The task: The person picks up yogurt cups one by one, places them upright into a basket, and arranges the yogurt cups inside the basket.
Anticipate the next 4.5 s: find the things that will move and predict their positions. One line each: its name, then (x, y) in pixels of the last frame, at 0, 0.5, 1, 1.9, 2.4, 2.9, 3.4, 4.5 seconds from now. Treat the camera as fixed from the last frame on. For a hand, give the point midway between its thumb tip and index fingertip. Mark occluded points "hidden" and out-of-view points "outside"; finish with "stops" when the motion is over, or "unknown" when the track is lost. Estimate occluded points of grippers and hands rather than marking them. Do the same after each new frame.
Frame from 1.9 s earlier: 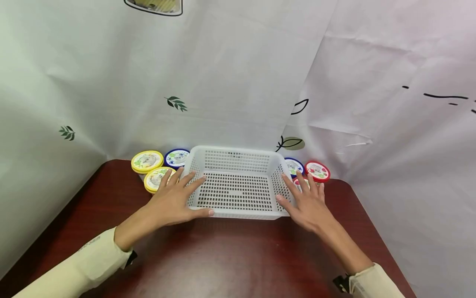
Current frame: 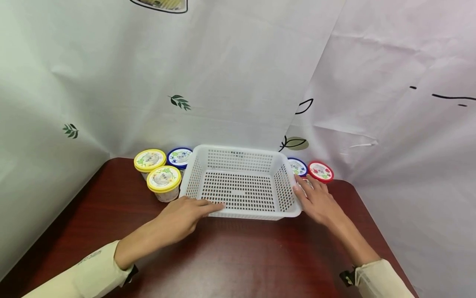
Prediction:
red-lidded yogurt cup: (308, 194) (308, 194) (308, 194) (308, 194) (310, 197) (312, 197) (316, 198) (314, 179)
right hand: (293, 184) (296, 183) (296, 188) (295, 194) (296, 197) (300, 197) (307, 197) (307, 173)

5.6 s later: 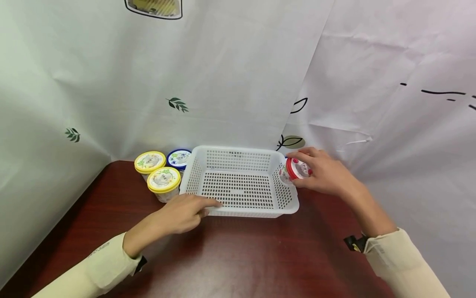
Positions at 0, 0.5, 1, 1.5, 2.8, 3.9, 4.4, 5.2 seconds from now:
red-lidded yogurt cup: (294, 171) (286, 174) (278, 178) (275, 182) (270, 193) (268, 197) stops
right hand: (288, 170) (281, 173) (273, 176) (270, 181) (262, 193) (257, 198) stops

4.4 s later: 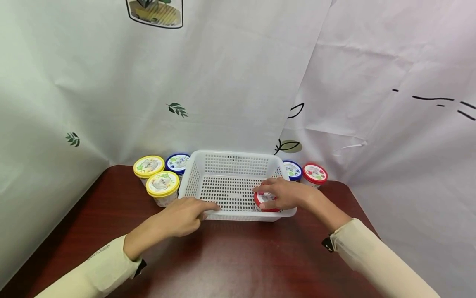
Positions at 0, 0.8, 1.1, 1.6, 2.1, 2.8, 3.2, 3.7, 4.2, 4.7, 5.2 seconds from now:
right hand: (254, 201) (253, 200) (255, 200) (257, 196) (261, 192) (267, 188) (269, 187) (273, 183) (278, 179) (283, 177) (290, 176)

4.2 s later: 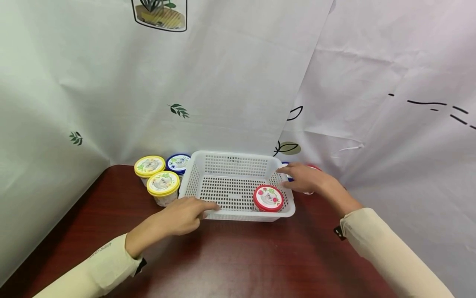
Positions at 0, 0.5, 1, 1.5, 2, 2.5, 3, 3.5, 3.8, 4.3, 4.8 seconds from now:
right hand: (277, 180) (282, 178) (289, 177) (295, 179) (297, 176) (298, 176) stops

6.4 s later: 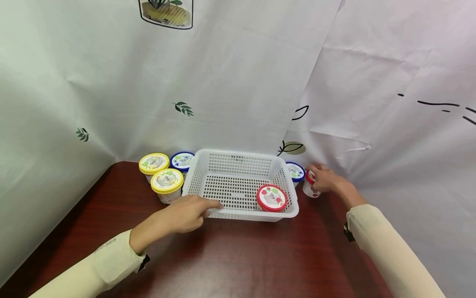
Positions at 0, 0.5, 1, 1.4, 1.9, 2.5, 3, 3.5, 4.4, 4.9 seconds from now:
red-lidded yogurt cup: (314, 183) (314, 186) (315, 187) (314, 187) (319, 188) (318, 185) (315, 179) (315, 176) (312, 172) (309, 167)
right hand: (308, 180) (310, 184) (308, 184) (308, 184) (312, 184) (311, 182) (308, 176) (308, 174) (305, 169) (301, 164)

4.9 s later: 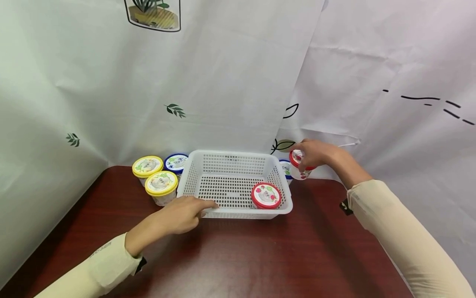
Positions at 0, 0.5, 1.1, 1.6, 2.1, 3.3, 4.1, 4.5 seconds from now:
red-lidded yogurt cup: (301, 164) (292, 161) (283, 158) (277, 158) (271, 159) (264, 166) (262, 169) (261, 172)
right hand: (293, 162) (286, 158) (276, 156) (271, 157) (264, 158) (256, 164) (253, 166) (252, 168)

